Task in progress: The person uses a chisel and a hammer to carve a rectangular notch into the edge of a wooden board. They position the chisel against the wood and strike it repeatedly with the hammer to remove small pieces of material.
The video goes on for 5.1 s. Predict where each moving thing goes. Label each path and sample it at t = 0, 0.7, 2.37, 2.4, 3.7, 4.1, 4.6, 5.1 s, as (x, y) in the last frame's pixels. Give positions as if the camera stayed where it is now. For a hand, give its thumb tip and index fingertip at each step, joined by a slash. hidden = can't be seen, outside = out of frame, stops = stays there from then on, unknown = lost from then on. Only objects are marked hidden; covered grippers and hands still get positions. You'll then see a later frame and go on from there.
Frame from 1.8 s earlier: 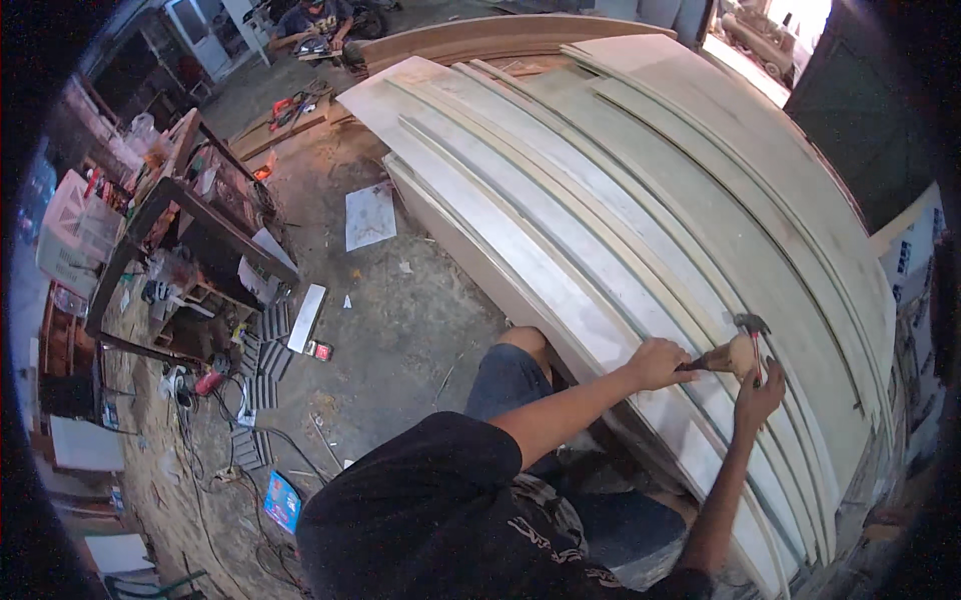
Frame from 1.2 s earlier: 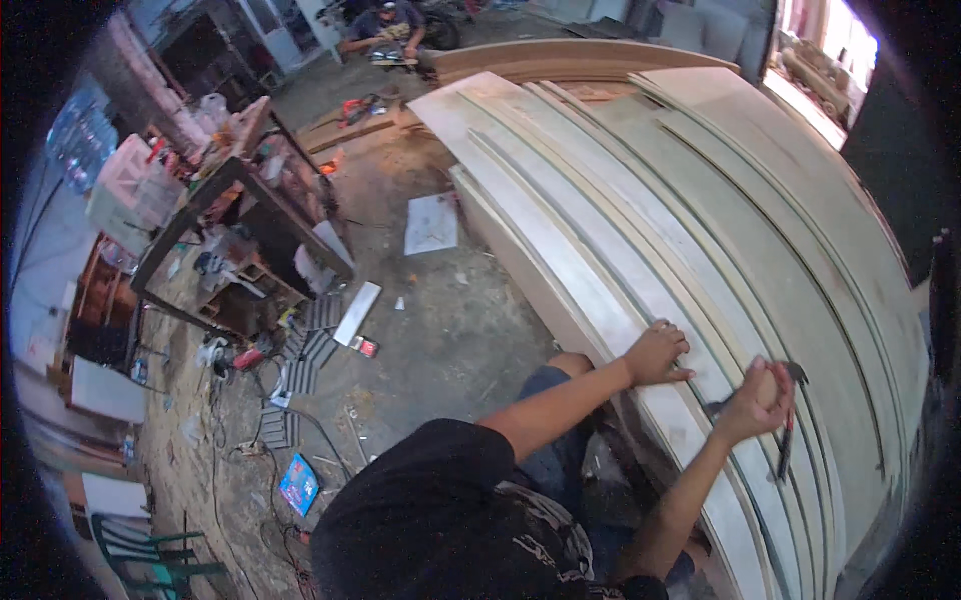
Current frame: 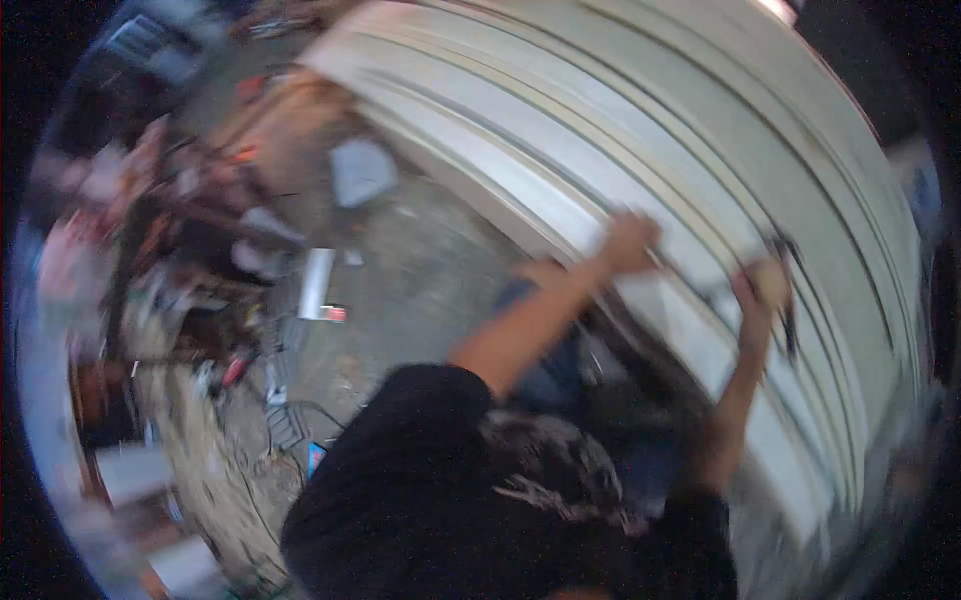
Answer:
wooden-handled chisel: (746, 283) (754, 285) (755, 312) (748, 300) (798, 354) (776, 398) (802, 345) (798, 356)
left hand: (672, 272)/(653, 239) (671, 285)/(659, 243) (672, 283)/(664, 242) (669, 280)/(662, 241) (673, 259)/(656, 240) (670, 257)/(657, 238) (726, 352)/(749, 311) (729, 361)/(752, 306)
right hand: (736, 275)/(744, 275) (752, 247)/(757, 260) (751, 293)/(769, 282) (732, 281)/(753, 267) (825, 345)/(830, 336) (781, 398)/(801, 394) (831, 326)/(829, 327) (829, 350)/(831, 340)

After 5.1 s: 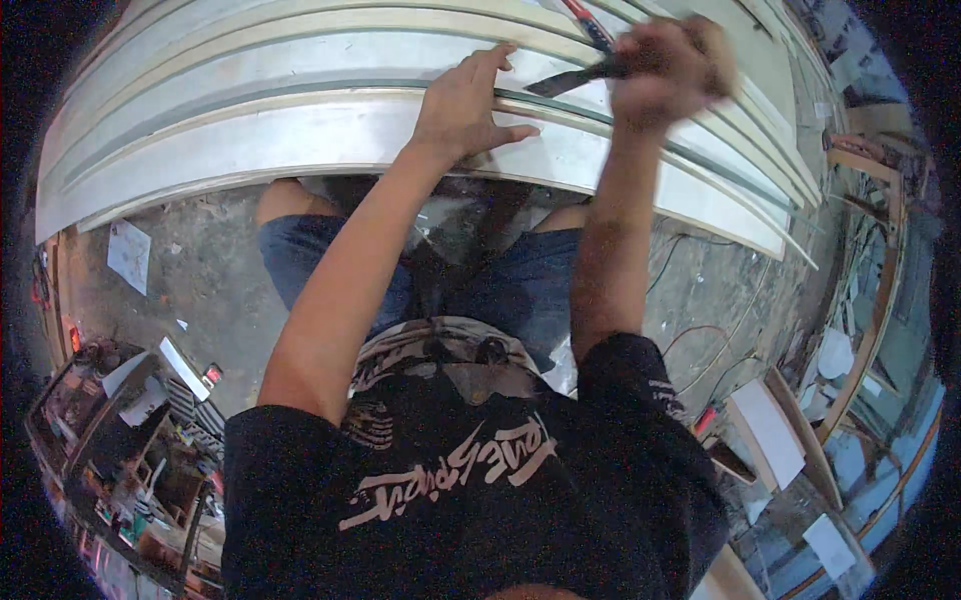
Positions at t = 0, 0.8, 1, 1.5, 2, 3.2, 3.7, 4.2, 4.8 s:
wooden-handled chisel: (623, 66) (625, 78) (615, 69) (600, 111) (617, 100) (594, 52) (611, 54) (602, 52) (584, 62)
claw hammer with red and black handle: (590, 26) (590, 26) (590, 26) (590, 26) (590, 26) (624, 39) (855, 158) (806, 163) (904, 250)
left hand: (536, 124)/(515, 44) (540, 118)/(526, 47) (539, 119)/(525, 47) (541, 112)/(528, 46) (547, 118)/(526, 56) (591, 73)/(579, 73) (603, 78)/(589, 78) (593, 74)/(580, 76) (585, 81)/(567, 86)
right hand: (675, 34)/(668, 20) (719, 87)/(701, 35) (704, 85)/(682, 28) (637, 158)/(661, 101) (662, 105)/(677, 62) (609, 39)/(601, 34) (840, 188)/(855, 174) (787, 185)/(801, 158) (851, 182)/(845, 175)

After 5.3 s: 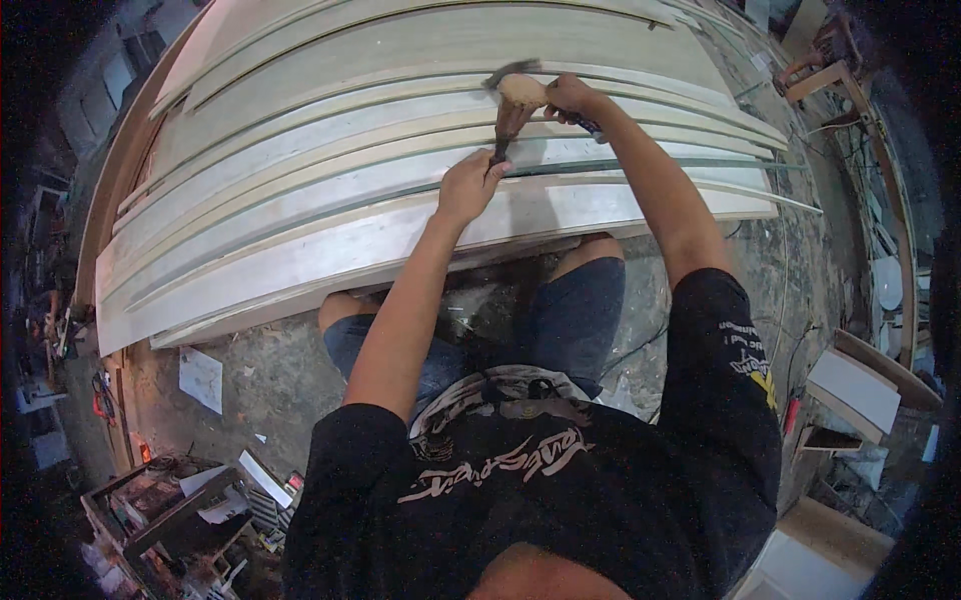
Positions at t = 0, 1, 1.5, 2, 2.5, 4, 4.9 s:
wooden-handled chisel: (510, 120) (505, 133) (449, 137) (405, 154) (401, 153) (438, 126) (422, 142)
claw hammer with red and black handle: (553, 100) (489, 131) (489, 131) (489, 131) (489, 131) (560, 5) (495, 82)
left hand: (504, 163)/(493, 161) (368, 213)/(337, 192) (387, 208)/(365, 194) (343, 216)/(328, 209) (346, 215)/(331, 209) (438, 153)/(440, 163) (435, 157)/(435, 173)
right hand: (523, 87)/(537, 94) (490, 111)/(496, 109) (436, 83)/(451, 99) (375, 109)/(396, 121) (374, 102)/(396, 118) (565, 32)/outside (485, 88)/(493, 63)

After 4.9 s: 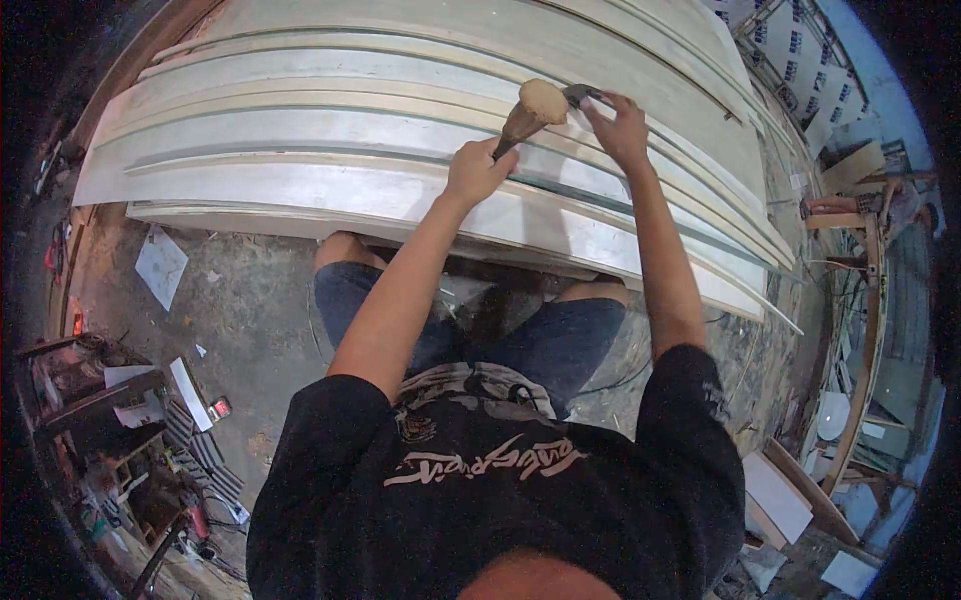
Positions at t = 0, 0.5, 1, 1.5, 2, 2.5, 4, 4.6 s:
wooden-handled chisel: (520, 124) (529, 129) (537, 133) (586, 116) (431, 108) (461, 101) stops
claw hammer with red and black handle: (608, 108) (604, 139) stops
left hand: (526, 145)/(515, 158) (425, 170)/(401, 132) (412, 163)/(398, 144) (414, 165)/(400, 144) (419, 167)/(407, 145) (416, 170)/(403, 151) (424, 176)/(405, 145) (450, 153)/(437, 144)
right hand: (598, 108)/(612, 90) (512, 98)/(534, 90) (534, 88)/(549, 85) (679, 67)/(650, 74) (442, 53)/(452, 75) (465, 24)/(475, 45) (488, 58)/(489, 55) (500, 98)/(519, 72)

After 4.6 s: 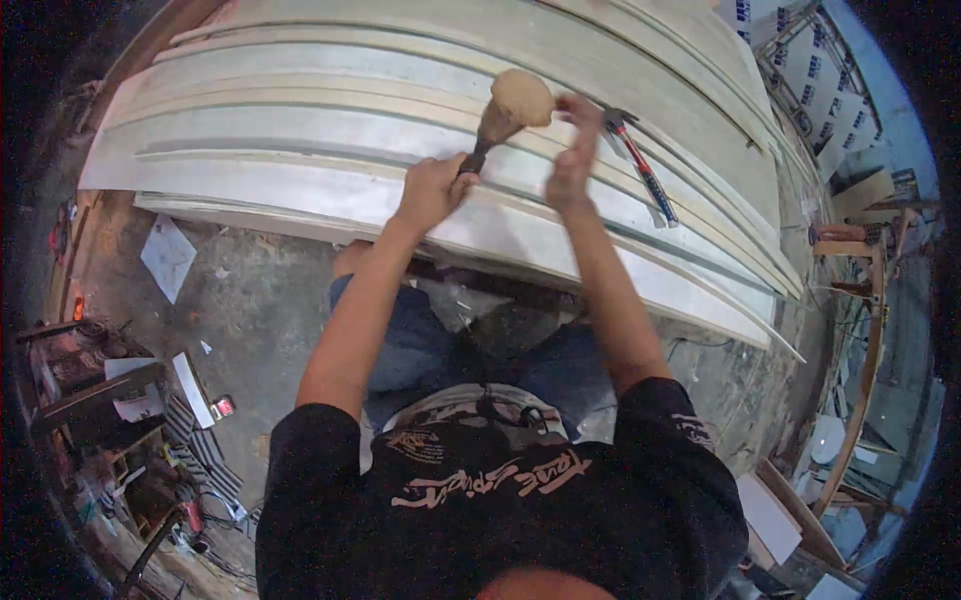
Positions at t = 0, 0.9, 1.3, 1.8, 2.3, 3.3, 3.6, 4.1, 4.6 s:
wooden-handled chisel: (495, 127) (503, 127) (505, 132) (516, 130) (504, 135) (501, 131) (509, 135) (500, 137) (484, 132)
claw hammer with red and black handle: (637, 160) (731, 84) (746, 74) (805, 138) (637, 141) (647, 125) (598, 142) (590, 142) (590, 142)
left hand: (480, 174)/(466, 163) (479, 174)/(467, 158) (479, 176)/(471, 157) (483, 172)/(474, 156) (475, 172)/(471, 159) (481, 173)/(467, 161) (488, 175)/(467, 163) (469, 186)/(451, 157) (449, 183)/(435, 145)
right hand: (544, 127)/(563, 100) (738, 79)/(702, 73) (732, 87)/(709, 98) (764, 129)/(735, 114) (637, 126)/(640, 137) (641, 93)/(632, 121) (563, 109)/(578, 119) (454, 94)/(497, 87) (460, 100)/(471, 109)

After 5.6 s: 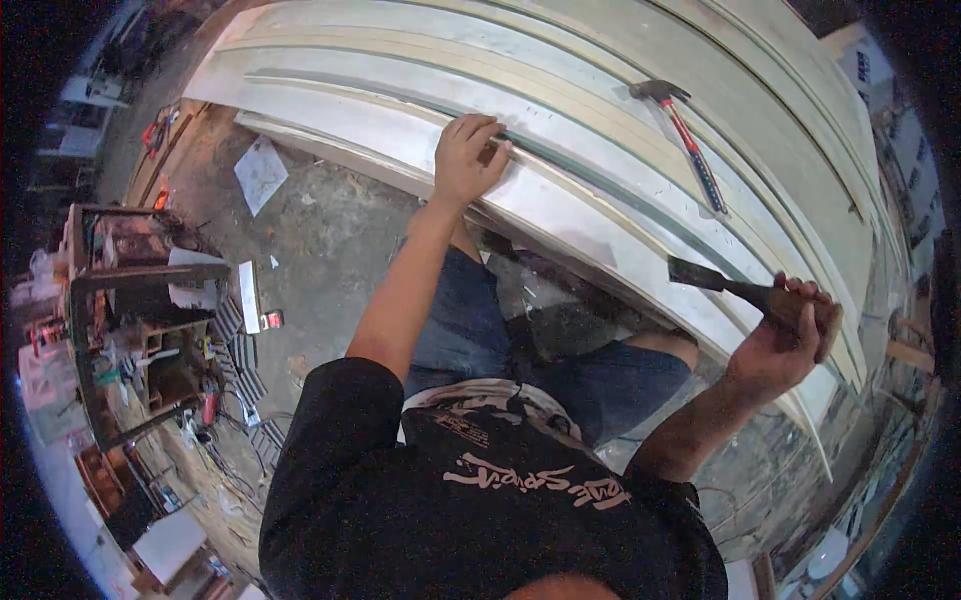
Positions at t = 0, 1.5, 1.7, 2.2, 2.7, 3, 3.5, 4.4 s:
wooden-handled chisel: (754, 295) (369, 42) (377, 48) (416, 92) (491, 85) (468, 73) (492, 75) (482, 58)
claw hammer with red and black handle: (689, 142) (689, 142) (689, 142) (689, 142) (712, 152) outside outside (556, 77)
left hand: (507, 139)/(501, 123) (393, 86)/(395, 78) (394, 87)/(388, 72) (429, 114)/(437, 95) (493, 119)/(495, 90) (457, 94)/(446, 86) (460, 94)/(453, 88) (453, 91)/(447, 83)
right hand: (809, 304)/(817, 288) (357, 34)/(397, 9) (360, 38)/(401, 24) (480, 91)/(529, 46) (690, 158)/(698, 155) (564, 3)/(563, 14) outside (505, 17)/(535, 2)

